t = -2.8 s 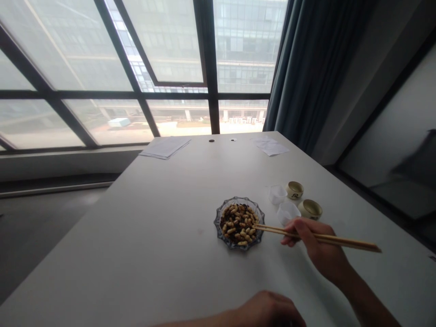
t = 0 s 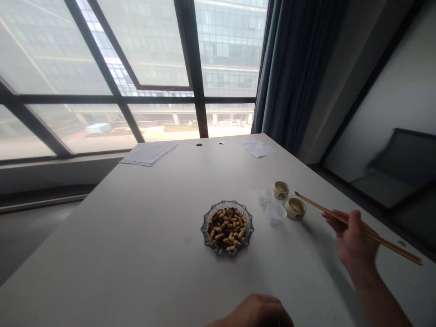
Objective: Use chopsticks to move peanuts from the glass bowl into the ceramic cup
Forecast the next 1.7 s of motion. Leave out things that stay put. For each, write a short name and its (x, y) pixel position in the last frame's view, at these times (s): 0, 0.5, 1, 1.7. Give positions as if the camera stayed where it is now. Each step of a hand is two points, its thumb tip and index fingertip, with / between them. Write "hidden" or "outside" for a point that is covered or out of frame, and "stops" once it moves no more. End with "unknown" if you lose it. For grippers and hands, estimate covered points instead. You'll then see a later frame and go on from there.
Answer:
pair of wooden chopsticks: (357, 228) (350, 232) (292, 233) (267, 236)
right hand: (350, 207)/(333, 213) (342, 213)/(329, 218) (278, 219)/(270, 229) (254, 226)/(249, 235)

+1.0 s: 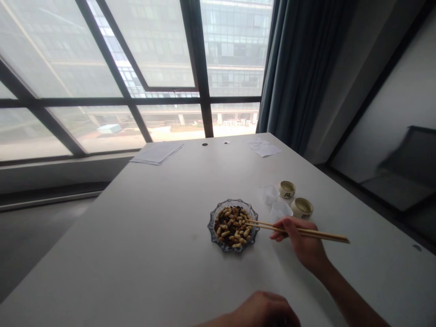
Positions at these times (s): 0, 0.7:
pair of wooden chopsticks: (298, 232) (273, 235)
right hand: (284, 217)/(276, 227) (260, 224)/(255, 233)

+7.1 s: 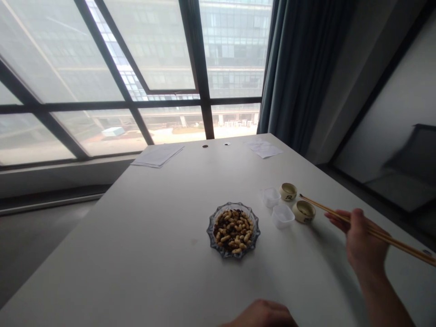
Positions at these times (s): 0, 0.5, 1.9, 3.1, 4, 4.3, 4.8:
pair of wooden chopsticks: (368, 230) (365, 228) (297, 248) (275, 244) (367, 247) (368, 248) (272, 240)
right hand: (352, 206)/(337, 212) (344, 206)/(337, 217) (281, 234)/(273, 242) (261, 229)/(254, 239) (355, 226)/(341, 230) (348, 225)/(332, 227) (256, 228)/(252, 237)

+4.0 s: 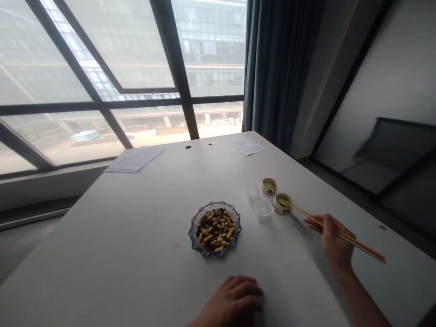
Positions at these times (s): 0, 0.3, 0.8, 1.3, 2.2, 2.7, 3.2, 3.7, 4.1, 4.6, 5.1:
pair of wooden chopsticks: (334, 231) (333, 232) (251, 236) (248, 237) (340, 232) (333, 233) (313, 238) (243, 227) (239, 227) (249, 227) (342, 226)
left hand: (256, 319)/(263, 315) (257, 321)/(263, 316) (261, 325)/(263, 317) (262, 325)/(263, 315) (260, 322)/(262, 314) (257, 322)/(263, 315) (257, 322)/(263, 316) (263, 325)/(263, 315) (263, 326)/(264, 316) (262, 326)/(263, 314) (260, 323)/(263, 314)
right hand: (324, 213)/(314, 218) (316, 213)/(305, 216) (235, 226)/(233, 236) (232, 226)/(231, 237) (328, 210)/(316, 215) (320, 214)/(311, 218) (295, 219)/(286, 222) (227, 221)/(227, 230) (225, 220)/(225, 228) (236, 217)/(234, 224) (325, 206)/(314, 211)

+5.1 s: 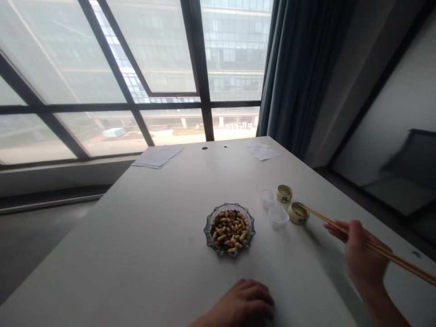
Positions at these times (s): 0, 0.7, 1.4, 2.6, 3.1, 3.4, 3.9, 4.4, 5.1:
pair of wooden chopsticks: (368, 243) (360, 250) (256, 234) (301, 238) (359, 250) (352, 249) (335, 246) (268, 231) (267, 232)
right hand: (349, 219)/(335, 223) (345, 228)/(333, 230) (243, 227)/(241, 240) (281, 221)/(276, 223) (344, 228)/(332, 230) (337, 230)/(328, 231) (316, 227)/(307, 226) (253, 221)/(252, 232) (253, 219)/(251, 231)

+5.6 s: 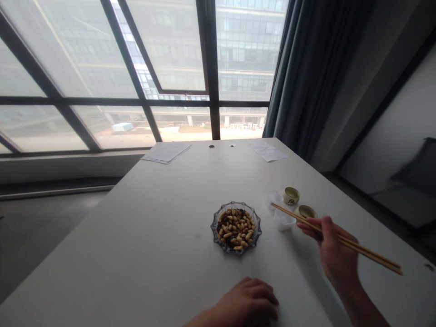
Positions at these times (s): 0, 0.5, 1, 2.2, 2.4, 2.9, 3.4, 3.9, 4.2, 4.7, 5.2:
pair of wooden chopsticks: (335, 237) (302, 243) (280, 234) (361, 257) (368, 262) (314, 240) (271, 228) (268, 228) (270, 227) (309, 230) (362, 251)
right hand: (322, 216)/(309, 220) (285, 229)/(279, 238) (265, 223)/(263, 237) (353, 235)/(336, 238) (356, 238)/(339, 238) (298, 225)/(289, 228) (256, 217)/(255, 228) (256, 217)/(254, 228) (259, 216)/(255, 224) (298, 212)/(287, 216) (349, 230)/(336, 231)

